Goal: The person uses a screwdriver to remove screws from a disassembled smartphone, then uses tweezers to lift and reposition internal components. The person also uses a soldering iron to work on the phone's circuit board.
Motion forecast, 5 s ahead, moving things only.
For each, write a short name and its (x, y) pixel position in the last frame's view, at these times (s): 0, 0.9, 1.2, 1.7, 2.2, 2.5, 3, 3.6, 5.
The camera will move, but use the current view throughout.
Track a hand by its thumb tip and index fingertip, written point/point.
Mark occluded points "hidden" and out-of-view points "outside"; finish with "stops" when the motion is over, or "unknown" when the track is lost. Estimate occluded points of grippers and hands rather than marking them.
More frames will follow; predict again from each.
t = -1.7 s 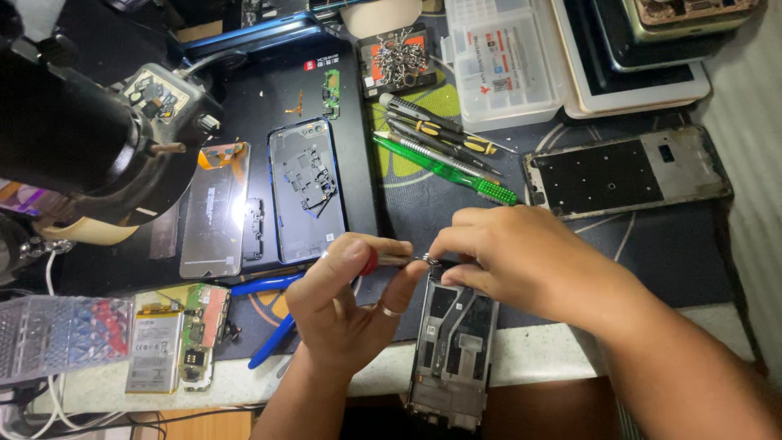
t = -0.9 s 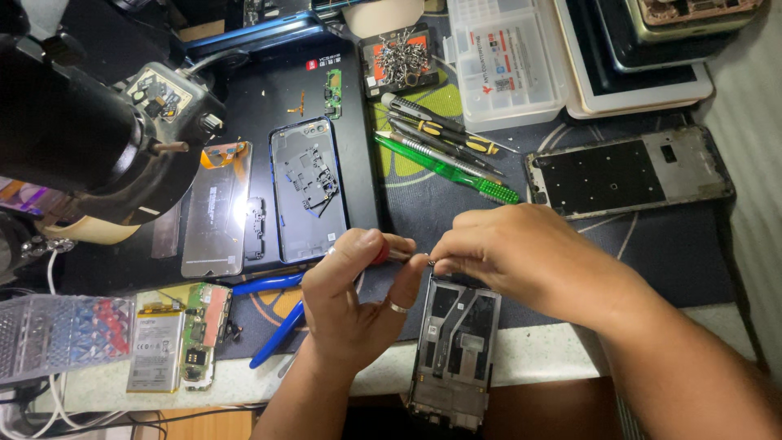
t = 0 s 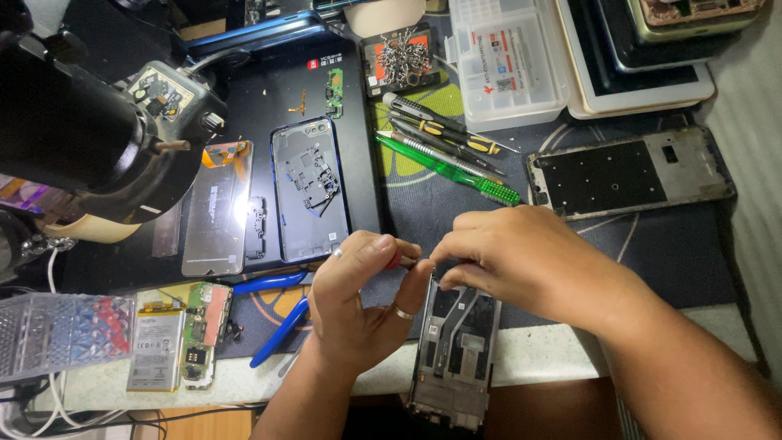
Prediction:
silver screwdriver with red cap: (402, 260) (399, 259) (398, 259) (374, 296) (375, 303) stops
thin metal pry tool: hidden hidden hidden (354, 278) (354, 278) (354, 278) (354, 277) (342, 304) (380, 333)
left hand: (426, 263)/(378, 234) (441, 270)/(419, 247) (421, 264)/(378, 243) (378, 305)/(365, 313) (340, 302)/(340, 287) (328, 303)/(341, 283) (339, 292)/(345, 272) (333, 306)/(322, 294) (425, 300)/(419, 297)
right hand: (444, 287)/(432, 261) (457, 287)/(445, 260) (456, 289)/(442, 258) (461, 278)/(449, 247) (463, 279)/(442, 250) (461, 280)/(440, 251) (462, 281)/(439, 250) (464, 279)/(441, 251) (476, 291)/(447, 254)

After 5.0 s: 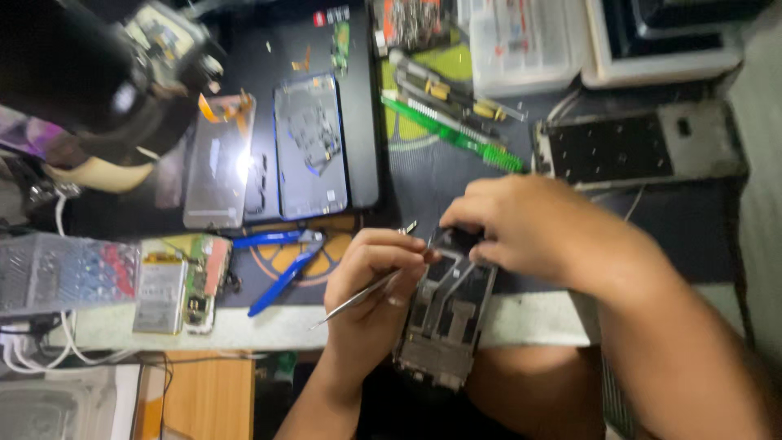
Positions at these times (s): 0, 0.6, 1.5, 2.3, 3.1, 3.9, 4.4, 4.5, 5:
phone midframe with flex cables: (448, 307) (451, 309) (454, 309) (461, 312) (463, 314) (452, 316) stops
thin metal pry tool: (370, 290) (391, 301) (400, 317) (427, 344) (427, 337) (408, 332) (409, 329) (409, 329) (415, 244)
left hand: (419, 264)/(413, 261) (441, 279)/(433, 273) (441, 290)/(437, 287) (451, 308)/(444, 310) (460, 300)/(448, 304) (447, 293)/(447, 279) (448, 293)/(448, 279) (444, 295)/(448, 277) (452, 257)/(449, 254)

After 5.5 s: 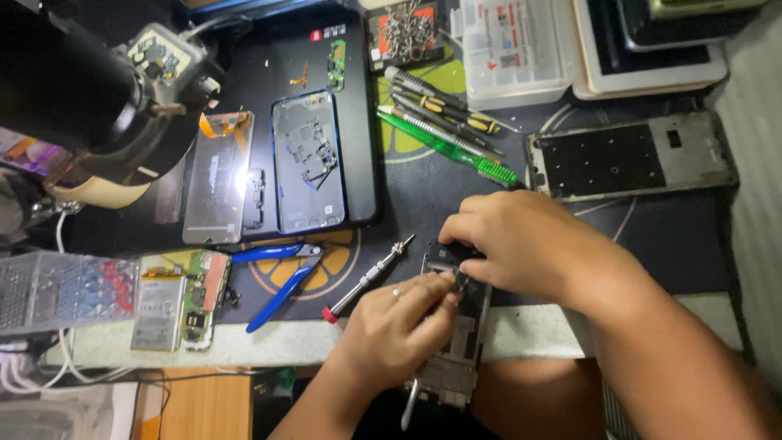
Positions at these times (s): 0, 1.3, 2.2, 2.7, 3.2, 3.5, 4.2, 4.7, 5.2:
thin metal pry tool: (417, 381) (392, 316) (419, 395) (417, 398) (409, 380) (408, 366) (356, 239) (366, 250) (346, 269)
small black loudspeaker module: (455, 253) (455, 253) (455, 253) (455, 253) (454, 258) (457, 250) (462, 179) (446, 212) (407, 282)
left hand: (451, 303)/(450, 301) (403, 313)/(427, 291) (443, 312)/(435, 318) (441, 306)/(433, 315) (440, 334)/(440, 317) (436, 329)/(439, 308) (331, 282)/(325, 254) (342, 296)/(341, 260) (404, 307)/(407, 286)
right hand: (461, 272)/(446, 237) (478, 276)/(445, 245) (474, 276)/(445, 239) (473, 277)/(446, 243) (475, 274)/(448, 243) (479, 252)/(455, 234) (494, 177)/(462, 163) (478, 197)/(466, 199) (441, 264)/(436, 253)

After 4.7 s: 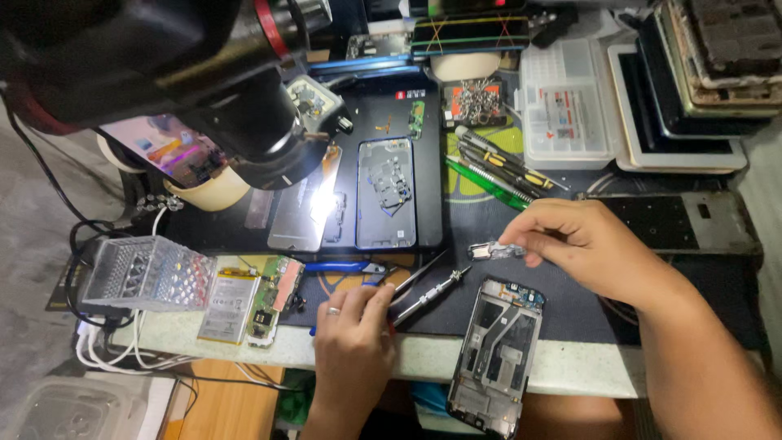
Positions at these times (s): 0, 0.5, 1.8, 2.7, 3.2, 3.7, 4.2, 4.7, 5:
phone midframe with flex cables: (496, 356) (496, 356) (499, 359) (520, 366) (541, 340) (546, 346) stops
small black loudspeaker module: (496, 251) (464, 305) (340, 210) stops
left hand: (383, 319)/(389, 284) (450, 332)/(460, 310) (475, 351)/(486, 328) (481, 383)/(493, 354) (479, 377)/(490, 349) (477, 372)/(490, 344) (475, 372)/(489, 344) (476, 369)/(487, 341) (471, 366)/(485, 338)
right hand: (520, 243)/(508, 243) (486, 298)/(481, 287) (530, 304)/(513, 277) (526, 301)/(510, 283) (535, 291)/(520, 272) (531, 296)/(515, 275) (524, 300)/(507, 278) (523, 316)/(498, 311) (529, 319)/(497, 313)

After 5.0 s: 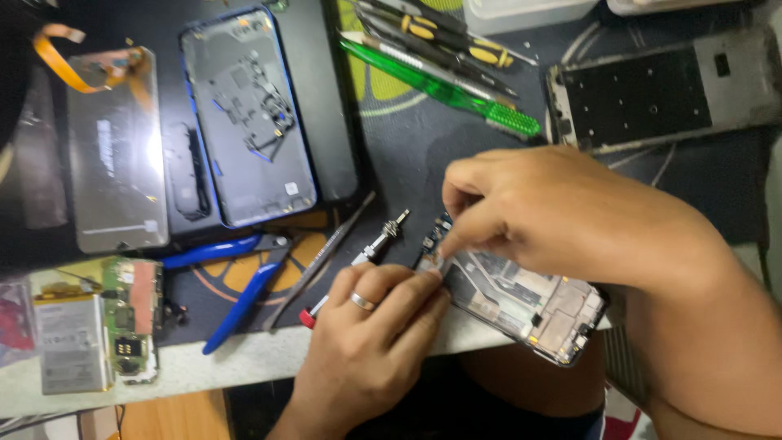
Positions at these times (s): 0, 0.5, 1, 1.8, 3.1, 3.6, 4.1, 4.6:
phone midframe with flex cables: (513, 292) (504, 289) (512, 282) (512, 281) (528, 284) (525, 286) (518, 285) (516, 288)
thin metal pry tool: (321, 259) (321, 259) (321, 259) (321, 259) (321, 259) (334, 242) (311, 288) (369, 310)
left hand: (430, 325)/(442, 291) (421, 314)/(432, 290) (429, 311)/(437, 288) (438, 313)/(452, 281) (290, 300)/(279, 290) (315, 263)/(310, 270) (345, 303)/(327, 274) (404, 283)/(398, 276)
right hand: (490, 249)/(452, 251) (476, 248)/(444, 246) (480, 241)/(478, 203) (490, 230)/(489, 211) (475, 244)/(462, 230) (466, 242)/(458, 228) (449, 233)/(444, 207) (461, 238)/(438, 212)

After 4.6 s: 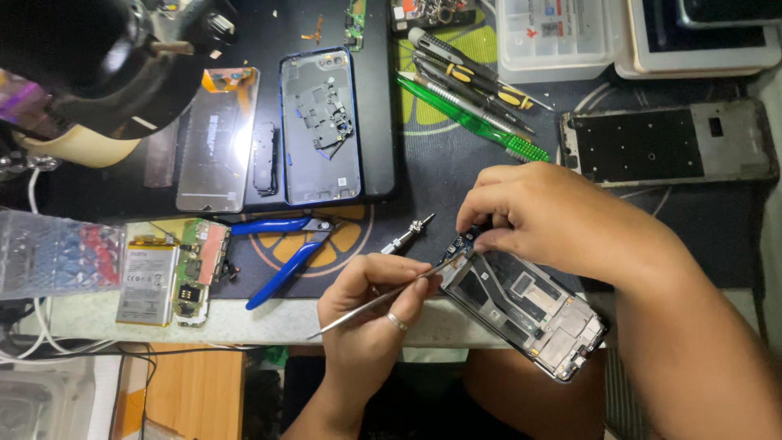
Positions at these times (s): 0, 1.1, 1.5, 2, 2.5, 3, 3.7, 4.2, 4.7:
thin metal pry tool: (386, 297) (391, 305) (388, 305) (396, 321) (420, 336) (424, 335) (417, 346) (445, 330) (452, 331)
left hand: (420, 284)/(416, 277) (432, 289)/(427, 284) (427, 289)/(418, 287) (441, 297)/(424, 294) (456, 310)/(444, 309) (456, 322)/(449, 317) (454, 307)/(444, 307) (460, 331)/(457, 320) (460, 349)/(450, 336)

